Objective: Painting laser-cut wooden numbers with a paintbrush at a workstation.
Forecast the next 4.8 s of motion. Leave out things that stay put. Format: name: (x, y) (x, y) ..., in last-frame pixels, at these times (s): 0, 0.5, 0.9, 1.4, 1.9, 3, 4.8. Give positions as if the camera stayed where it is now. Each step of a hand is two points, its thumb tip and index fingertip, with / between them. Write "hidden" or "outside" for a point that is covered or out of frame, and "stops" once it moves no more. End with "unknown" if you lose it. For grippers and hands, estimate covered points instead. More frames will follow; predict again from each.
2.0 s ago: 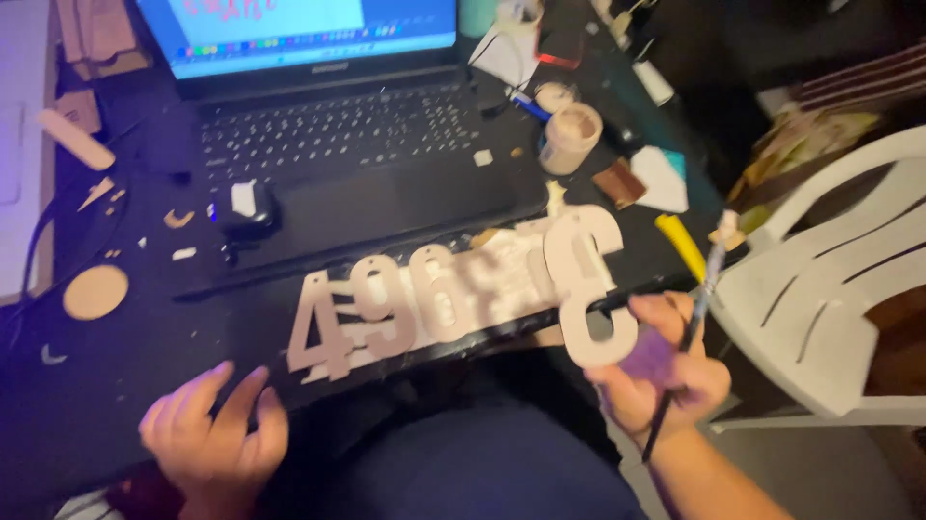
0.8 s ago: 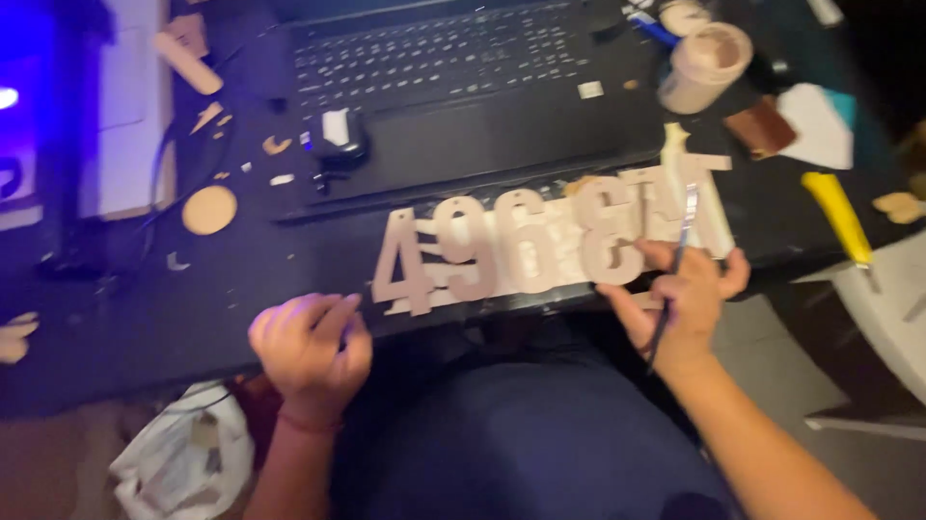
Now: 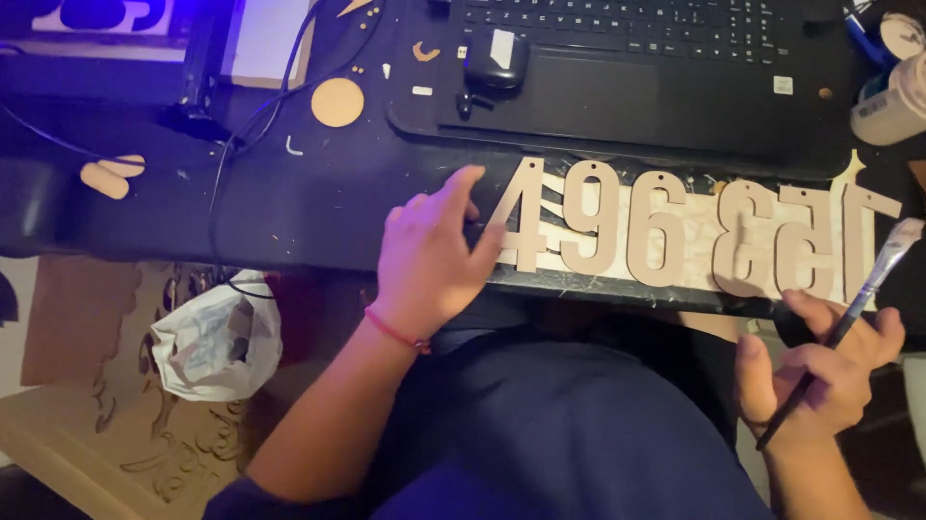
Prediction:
wooden number 4: (521, 217) (556, 221) (687, 310) (774, 298) (804, 320) (795, 310) outside
wooden number 9: (589, 218) (589, 218) (589, 218) (589, 218) (589, 218) (589, 218) (739, 244)
black-handled paintbrush: (838, 334) (860, 340) outside outside outside outside hidden
left hand: (496, 230)/(482, 178) (530, 231)/(531, 190) (641, 334)/(641, 271) (656, 374)/(671, 282) (673, 385)/(700, 312) (629, 378)/(668, 378) (678, 355)/(655, 322)
right hand: (751, 333)/(782, 374) (756, 352)/(791, 384) (800, 260)/(906, 246) outside outside outside outside

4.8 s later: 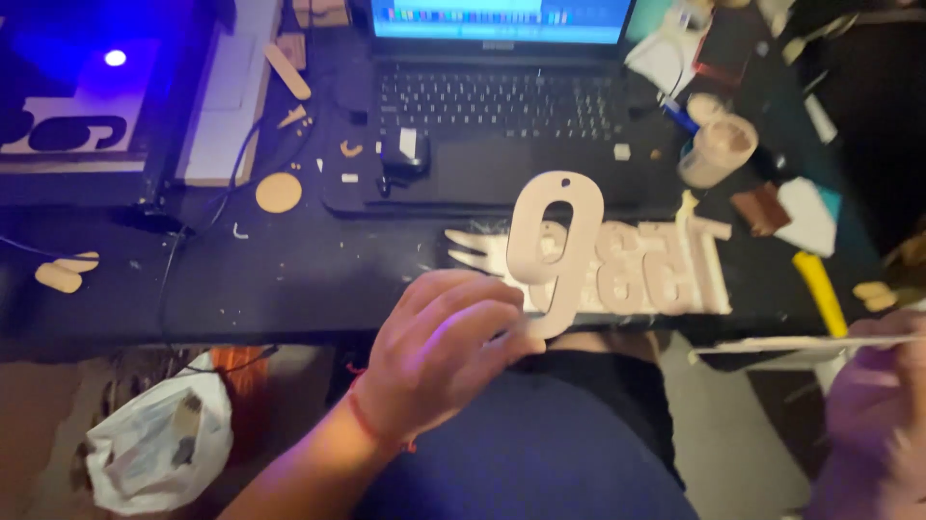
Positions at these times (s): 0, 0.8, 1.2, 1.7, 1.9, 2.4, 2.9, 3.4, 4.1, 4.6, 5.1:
wooden number 4: (789, 347) (815, 333) (818, 333) (768, 324) (744, 320) (674, 308) (643, 328) (646, 333) (655, 340) (639, 339) (631, 332)
wooden number 9: (554, 254) (583, 255) (565, 248) (498, 258) (501, 258) stops
black-handled paintbrush: hidden outside hidden hidden hidden (834, 266) (781, 263) (784, 260) (789, 273) (794, 281) (771, 271)
left hand: (536, 342)/(509, 316) (565, 360)/(519, 349) (539, 345)/(513, 313) (502, 312)/(486, 279) (503, 312)/(492, 273) (550, 353)/(543, 314) (607, 360)/(617, 338) (575, 331)/(602, 309) (601, 369)/(631, 327) (576, 327)/(585, 323) (626, 401)/(629, 424)
right hand: (918, 343)/(917, 308) (922, 321)/(924, 327) outside unknown

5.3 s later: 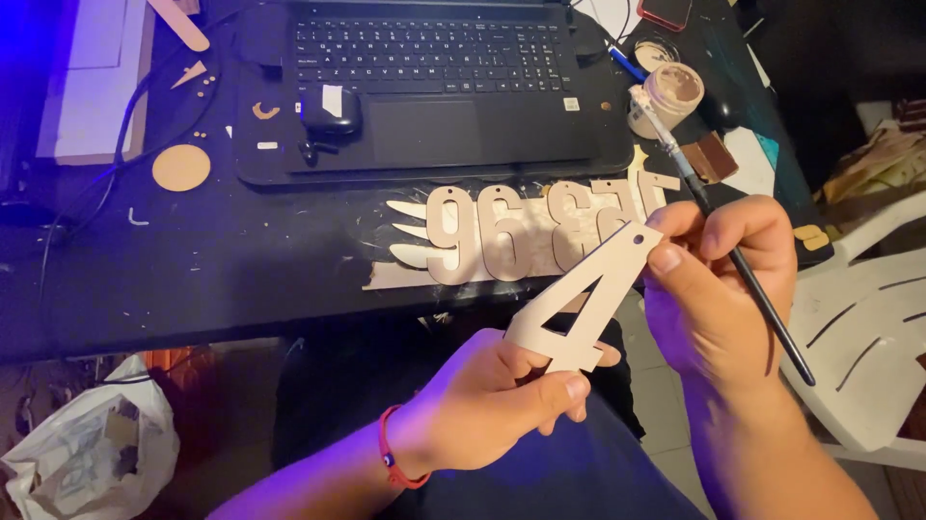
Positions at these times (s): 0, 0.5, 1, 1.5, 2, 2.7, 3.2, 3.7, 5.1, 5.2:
wooden number 4: (582, 303) (582, 300) (510, 344) (384, 333) (414, 318) (465, 292) (494, 298) (476, 294) (480, 316) (484, 319)
black-handled paintbrush: (721, 231) (714, 227) (749, 266) (818, 64) (739, 33) (806, 147) (701, 352) (626, 394) (678, 364) (682, 331)
left hand: (578, 386)/(584, 409) (565, 402)/(579, 415) (477, 366)/(500, 373) (362, 358)/(384, 344) unknown
right hand: (659, 251)/(712, 249) (653, 241)/(705, 237) (712, 288)/(737, 285) (826, 48)/(816, 59) (703, 48)/(716, 57) (859, 120)/(859, 148) (681, 349)/(669, 323) (609, 409)/(619, 374) (673, 375)/(649, 323) (667, 365)/(649, 309)

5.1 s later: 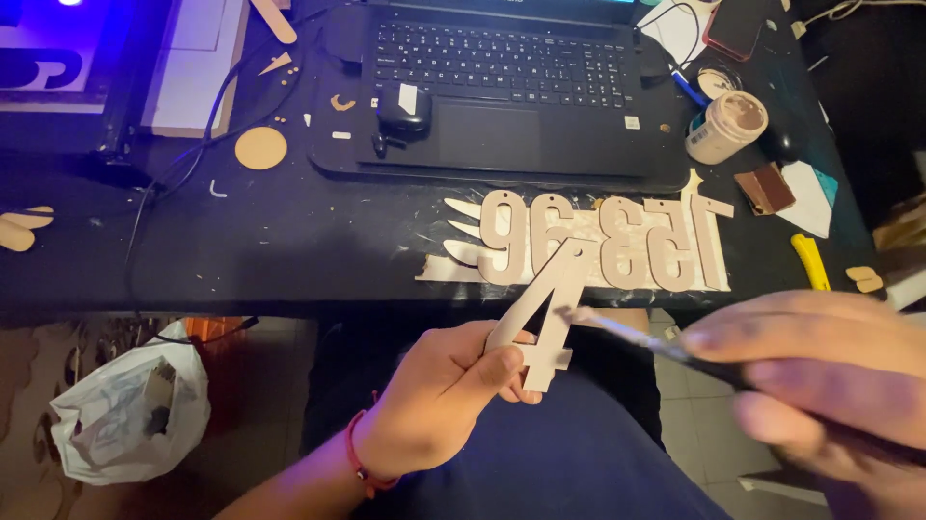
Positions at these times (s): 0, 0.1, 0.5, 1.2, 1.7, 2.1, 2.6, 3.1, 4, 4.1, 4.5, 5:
black-handled paintbrush: (752, 384) (759, 352) (745, 380) (762, 347) (643, 416) (683, 386) (726, 394) (663, 404) (777, 293) (756, 342) (792, 291) (728, 345)
left hand: (518, 347)/(517, 398) (520, 352)/(514, 402) (516, 351)/(513, 401) (518, 358)/(532, 390) (522, 354)/(534, 382) (523, 348)/(532, 381) (528, 352)/(535, 383) (522, 348)/(541, 373) (525, 356)/(533, 396) (521, 354)/(525, 396) (522, 360)/(524, 397) (523, 358)/(521, 406)
right hand: (747, 394)/(722, 342) (741, 384)/(724, 328) (741, 410)/(744, 369) (709, 346)/(715, 331) (651, 442)/(626, 397) (680, 410)/(650, 374) (668, 383)/(679, 363) (653, 422)/(635, 382) (810, 344)/(812, 325) (822, 391)/(786, 371) (854, 322)/(833, 334) (786, 342)/(757, 346)

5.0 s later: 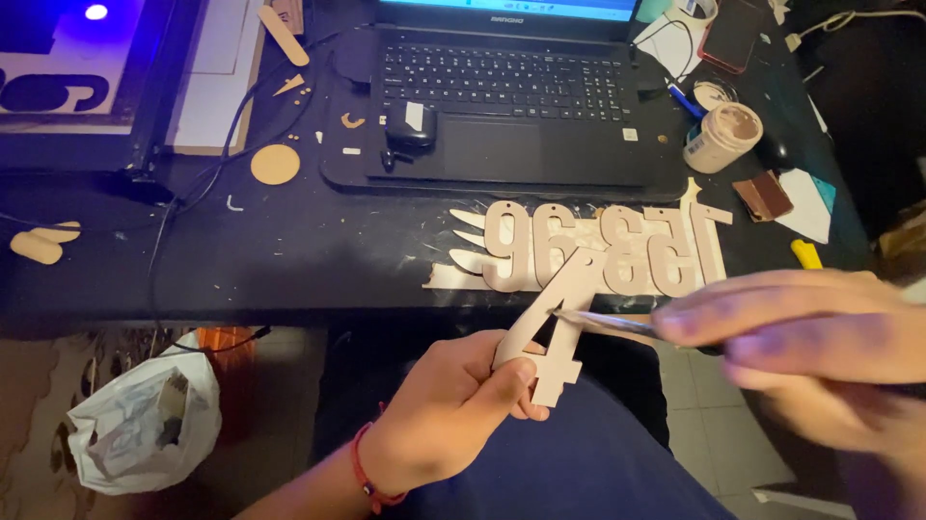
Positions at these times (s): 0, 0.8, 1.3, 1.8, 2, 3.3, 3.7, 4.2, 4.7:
wooden number 4: (553, 326) (550, 304) (546, 294) (537, 285) (543, 286) (547, 283) (559, 289) (542, 277) (538, 272)
black-handled paintbrush: (716, 344) (679, 405) (718, 381) (618, 446) (644, 397) (733, 341) (718, 323) (749, 429) (677, 439)
left hand: (524, 361)/(523, 408) (528, 345)/(541, 384) (522, 331)/(526, 373) (514, 313)/(513, 359) (515, 316)/(511, 361) (521, 323)/(542, 346) (527, 334)/(546, 349) (517, 325)/(510, 364) (513, 322)/(531, 348)
right hand: (771, 340)/(743, 344) (675, 436)/(648, 397) (688, 392)/(652, 352) (623, 482)/(594, 436) (664, 444)/(637, 418) (749, 344)/(754, 334) (724, 307)/(714, 325) (742, 417)/(737, 414) (685, 436)/(686, 432)

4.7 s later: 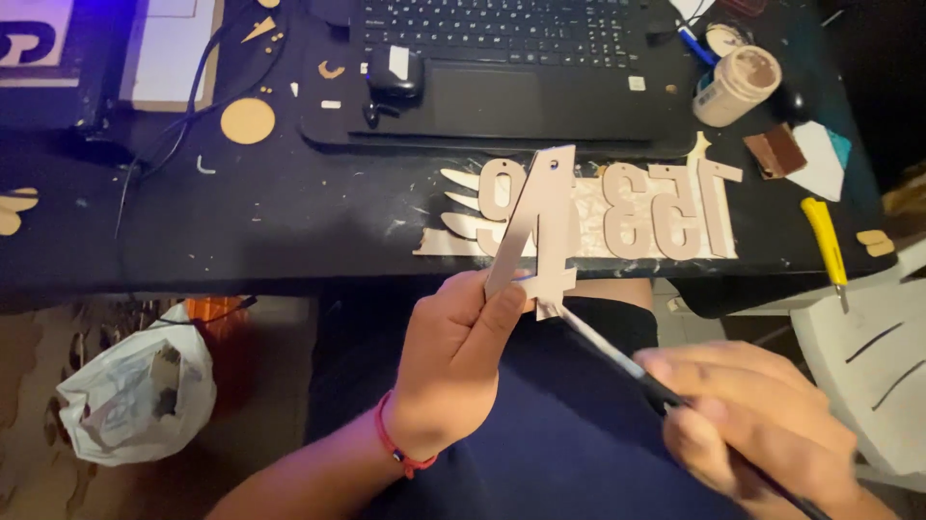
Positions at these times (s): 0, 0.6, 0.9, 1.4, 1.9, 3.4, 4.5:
wooden number 4: (538, 234) (523, 224) (524, 224) (524, 223) (528, 233) (565, 347) (549, 336)
black-handled paintbrush: (687, 410) (726, 389) (728, 366) (667, 405) (665, 393) (736, 327) (809, 272)
left hand: (511, 289)/(530, 315) (502, 276)/(522, 312) (501, 273)/(527, 298) (497, 266)/(524, 292) (502, 275)/(536, 291) (518, 342)/(501, 365) (520, 396)/(511, 290)
right hand: (696, 407)/(697, 403) (722, 389)/(701, 379) (723, 376)/(735, 380) (662, 428)/(658, 384) (661, 415)/(705, 400) (654, 353)/(640, 305) (812, 299)/(813, 276)

